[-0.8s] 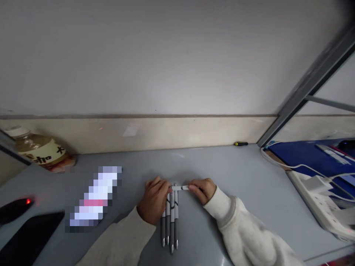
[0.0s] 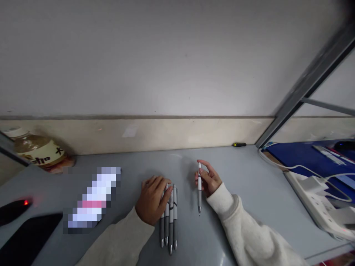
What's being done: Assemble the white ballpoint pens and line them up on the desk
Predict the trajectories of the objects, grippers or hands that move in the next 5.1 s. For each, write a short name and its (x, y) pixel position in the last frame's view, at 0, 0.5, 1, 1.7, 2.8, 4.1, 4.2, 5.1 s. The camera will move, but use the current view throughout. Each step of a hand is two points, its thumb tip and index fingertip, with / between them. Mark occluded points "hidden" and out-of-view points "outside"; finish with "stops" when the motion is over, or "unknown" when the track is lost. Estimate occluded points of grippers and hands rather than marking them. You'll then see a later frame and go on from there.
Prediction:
white and grey ballpoint pen: (200, 189) (201, 189) (201, 192) (197, 200) (203, 218) stops
white and grey ballpoint pen: (175, 217) (175, 217) (175, 217) (176, 216) (177, 216) (177, 194) stops
left hand: (170, 187)/(172, 187) (169, 206)/(178, 189) (169, 200)/(177, 186) (176, 203)/(177, 188) (172, 194)/(174, 181) (174, 190)/(174, 190) (173, 190)/(173, 191) (170, 189)/(171, 192)
right hand: (199, 168)/(197, 161) (199, 169)/(197, 163) (197, 171)/(195, 165) (189, 185)/(189, 173) (189, 200)/(176, 193) (192, 186)/(188, 186) (192, 181)/(190, 192) (189, 189)/(188, 181)

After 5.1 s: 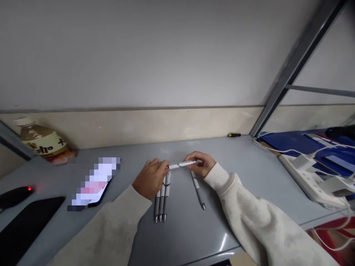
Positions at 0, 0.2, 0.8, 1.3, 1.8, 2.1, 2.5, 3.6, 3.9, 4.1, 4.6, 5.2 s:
right hand: (184, 167)/(184, 162) (184, 163)/(187, 172) (187, 164)/(186, 164) (187, 163)/(189, 168) (187, 166)/(187, 171) (193, 170)/(191, 168) (197, 164)/(192, 162) (187, 171)/(186, 167) (186, 170)/(185, 166) (185, 170)/(184, 168) (185, 163)/(184, 168) (184, 169)/(189, 168)

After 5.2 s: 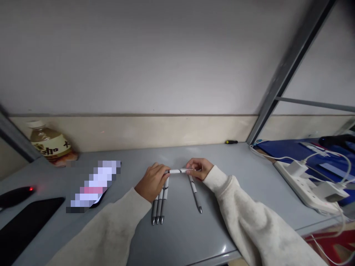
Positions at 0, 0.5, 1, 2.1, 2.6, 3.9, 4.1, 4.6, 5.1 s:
white and grey ballpoint pen: (171, 171) (171, 172) (172, 172) (171, 173) (173, 172) (203, 165) (203, 164) (198, 186) (199, 188)
left hand: (168, 174)/(171, 175) (169, 174)/(171, 176) (169, 174)/(171, 176) (169, 175)/(170, 180) (170, 173)/(170, 178) (169, 179)/(171, 180) (167, 177)/(171, 175) (166, 178)/(168, 178) (167, 181)/(171, 180)
right hand: (182, 172)/(187, 171) (183, 172)/(184, 168) (184, 167)/(184, 168) (182, 174)/(186, 176) (185, 167)/(187, 174) (199, 146)/(198, 143) (198, 147)/(197, 145) (189, 166)/(189, 166) (193, 171)/(191, 167)

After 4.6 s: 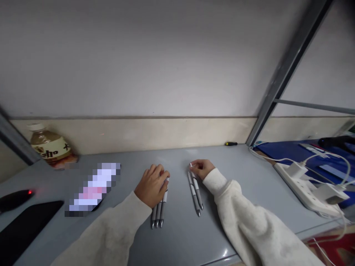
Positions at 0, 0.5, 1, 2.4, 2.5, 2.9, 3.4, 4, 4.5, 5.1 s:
white and grey ballpoint pen: (165, 202) (165, 202) (165, 202) (170, 201) (170, 201) (172, 195) (173, 174) (167, 181) (166, 178) (165, 177)
left hand: (166, 181)/(168, 181) (166, 184)/(171, 182) (167, 186)/(173, 183) (173, 197)/(176, 193) (172, 197)/(177, 192) (176, 190)/(181, 185) (172, 176)/(169, 181) (165, 179)/(162, 184) (161, 180)/(159, 185) (160, 179)/(158, 184)
right hand: (189, 168)/(189, 168) (192, 174)/(191, 169) (193, 174)/(192, 172) (189, 170)/(187, 169) (187, 172)/(185, 170) (180, 177)/(181, 179) (186, 166)/(187, 167) (181, 182)/(189, 194) (179, 178)/(182, 180) (179, 179)/(181, 174)

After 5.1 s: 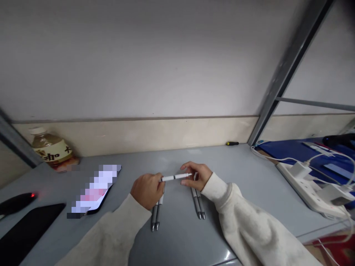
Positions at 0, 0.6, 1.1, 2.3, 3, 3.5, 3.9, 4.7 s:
white and grey ballpoint pen: (165, 179) (164, 179) (164, 180) (161, 175) (166, 170) (171, 170) stops
left hand: (160, 180)/(159, 186) (160, 181)/(157, 186) (160, 182)/(158, 187) (165, 175)/(155, 186) (166, 172)/(167, 174) (167, 174)/(166, 180) (167, 175)/(170, 175) (166, 176)/(165, 181)
right hand: (180, 180)/(182, 175) (181, 179)/(182, 179) (180, 178)/(179, 177) (188, 168)/(188, 164) (190, 169)/(188, 165) (191, 171)/(185, 168) (190, 170)/(184, 167) (193, 167)/(187, 165)

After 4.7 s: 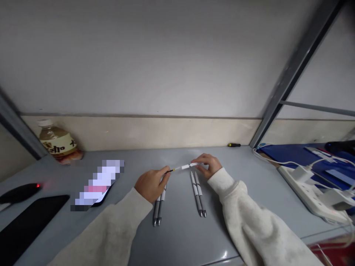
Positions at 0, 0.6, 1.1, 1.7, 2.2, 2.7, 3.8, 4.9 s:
white and grey ballpoint pen: (174, 170) (175, 171) (175, 174) (173, 178) (171, 180) stops
left hand: (169, 173)/(168, 178) (169, 174)/(167, 180) (173, 177)/(171, 183) (168, 180)/(166, 187) stops
right hand: (196, 166)/(190, 164) (195, 166)/(188, 165) (192, 171)/(185, 169) (191, 175)/(185, 173) (186, 181)/(183, 177) (184, 180)/(184, 172) (184, 176)/(189, 181) (182, 184)/(183, 176)

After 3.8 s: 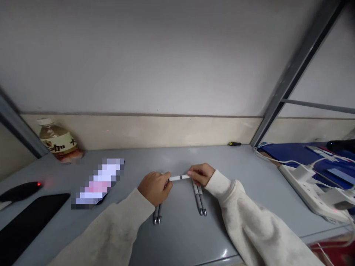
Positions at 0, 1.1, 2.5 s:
white and grey ballpoint pen: (171, 179) (170, 179) (201, 171)
left hand: (168, 181)/(165, 187) (167, 181)/(165, 187) (168, 175)/(169, 177)
right hand: (184, 175)/(189, 180) (182, 183)/(183, 175) (200, 153)/(198, 148)

